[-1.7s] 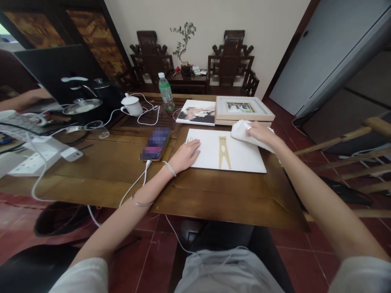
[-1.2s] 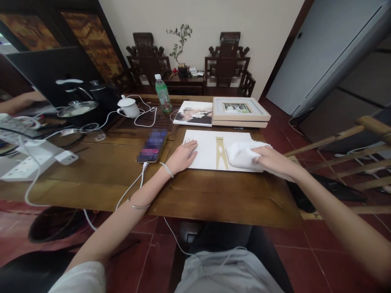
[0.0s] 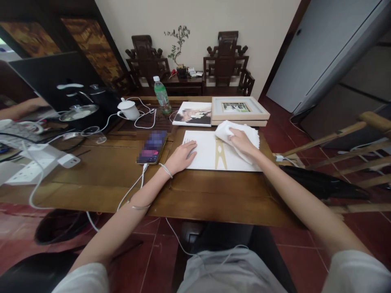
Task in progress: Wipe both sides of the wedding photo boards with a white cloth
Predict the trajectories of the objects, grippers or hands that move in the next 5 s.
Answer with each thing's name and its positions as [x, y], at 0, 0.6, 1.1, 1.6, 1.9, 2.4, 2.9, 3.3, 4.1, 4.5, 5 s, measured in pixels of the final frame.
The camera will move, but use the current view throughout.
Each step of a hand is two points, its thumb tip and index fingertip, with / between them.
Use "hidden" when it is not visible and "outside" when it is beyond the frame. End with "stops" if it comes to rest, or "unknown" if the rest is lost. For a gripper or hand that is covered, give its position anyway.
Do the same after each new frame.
white cloth: [235, 134] [218, 160] [220, 149] [219, 137] [210, 142] [216, 139] [198, 131] [242, 133] [239, 132] [248, 162] [235, 137]
left hand: [196, 152]/[199, 146] [196, 152]/[199, 146] [197, 152]/[200, 146] [197, 152]/[199, 145] [191, 140]/[194, 133] [197, 150]/[198, 140] stops
right hand: [230, 139]/[227, 140] [229, 173]/[225, 178] [222, 167]/[212, 167] [220, 147]/[216, 149] [205, 160]/[196, 162] [218, 146]/[213, 149] [197, 132]/[193, 134] [244, 139]/[244, 139] [241, 135]/[240, 136] [254, 169]/[258, 172] [233, 139]/[230, 138]

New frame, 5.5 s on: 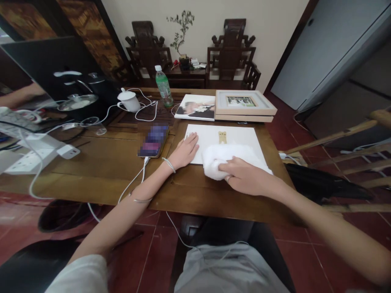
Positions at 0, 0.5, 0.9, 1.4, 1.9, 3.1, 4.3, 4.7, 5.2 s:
white cloth: [225, 160] [222, 130] [222, 162] [219, 129] [217, 146] [259, 161] [243, 143] [222, 140] [219, 137]
left hand: [198, 146]/[200, 138] [197, 146]/[200, 138] [196, 146]/[200, 138] [195, 138]/[197, 131] [198, 142]/[200, 135] [198, 146]/[200, 138] stops
right hand: [230, 175]/[226, 179] [221, 141]/[216, 143] [228, 177]/[227, 180] [209, 140]/[205, 142] [224, 151]/[225, 151] [269, 171]/[273, 174] [249, 146]/[249, 148] [219, 154]/[216, 157] [222, 141]/[221, 143]

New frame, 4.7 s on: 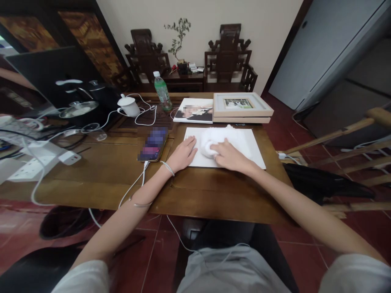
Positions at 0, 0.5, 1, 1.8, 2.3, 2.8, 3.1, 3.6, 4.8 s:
white cloth: [220, 142] [217, 139] [207, 151] [208, 128] [218, 129] [245, 138] [250, 159] [243, 132] [238, 134]
left hand: [197, 150]/[199, 141] [195, 149]/[198, 142] [189, 137]/[194, 135] [198, 149]/[200, 145] stops
right hand: [217, 157]/[215, 159] [220, 144]/[220, 145] [208, 170]/[203, 175] [201, 134]/[197, 135] [216, 130]/[214, 131] [247, 144]/[250, 145] [262, 167]/[265, 169] [244, 137]/[245, 138] [239, 137]/[237, 137]

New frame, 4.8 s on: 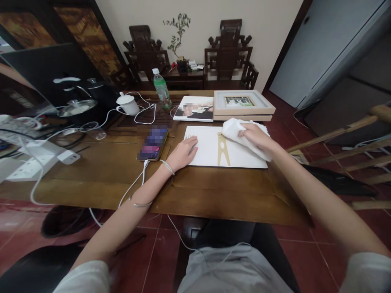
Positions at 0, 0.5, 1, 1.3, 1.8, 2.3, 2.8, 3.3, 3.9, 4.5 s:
white cloth: [239, 132] [224, 133] [225, 158] [217, 141] [216, 153] [217, 130] [209, 151] [200, 127] [247, 133] [243, 138]
left hand: [197, 148]/[200, 143] [197, 148]/[200, 142] [197, 148]/[200, 142] [196, 148]/[199, 138] [194, 147]/[199, 139] [193, 140]/[198, 134] [194, 138]/[197, 133] [197, 148]/[201, 140] stops
right hand: [240, 135]/[238, 135] [224, 147]/[221, 149] [229, 174]/[225, 178] [222, 146]/[222, 148] [219, 168]/[216, 173] [205, 141]/[201, 142] [216, 157]/[216, 158] [196, 129]/[191, 130] [250, 136]/[249, 137] [250, 140]/[249, 141]

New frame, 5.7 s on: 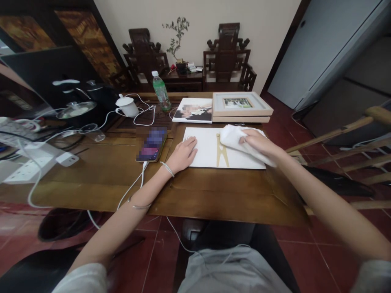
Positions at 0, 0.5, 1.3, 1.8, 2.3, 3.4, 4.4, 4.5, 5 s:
white cloth: [238, 138] [223, 142] [221, 132] [217, 157] [205, 143] [212, 129] [244, 141] [242, 133] [245, 149]
left hand: [196, 150]/[199, 142] [196, 150]/[199, 142] [195, 149]/[198, 142] [195, 149]/[198, 142] [183, 132]/[190, 129] [196, 149]/[199, 143] stops
right hand: [241, 141]/[239, 141] [222, 155]/[220, 157] [216, 143]/[211, 145] [222, 168]/[218, 173] [199, 158]/[196, 161] [208, 129]/[204, 130] [253, 145]/[251, 146] [247, 138]/[246, 138] [251, 157]/[256, 157]

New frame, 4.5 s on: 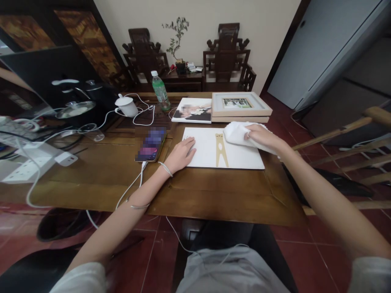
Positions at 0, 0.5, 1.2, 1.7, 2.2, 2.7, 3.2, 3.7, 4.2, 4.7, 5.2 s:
white cloth: [241, 133] [244, 149] [225, 132] [223, 160] [216, 133] [210, 151] [199, 129] [244, 131] [244, 146] [221, 140] [217, 135]
left hand: [195, 149]/[198, 144] [196, 149]/[199, 144] [195, 149]/[198, 143] [196, 149]/[198, 142] [191, 138]/[195, 134] [195, 143]/[198, 138] [197, 150]/[201, 144] stops
right hand: [246, 138]/[245, 139] [250, 157]/[255, 157] [219, 145]/[212, 142] [229, 175]/[222, 180] [209, 146]/[203, 146] [222, 159]/[222, 160] [197, 130]/[193, 132] [249, 138]/[248, 138] [255, 152]/[253, 153] [223, 158]/[217, 160] [219, 145]/[217, 148]

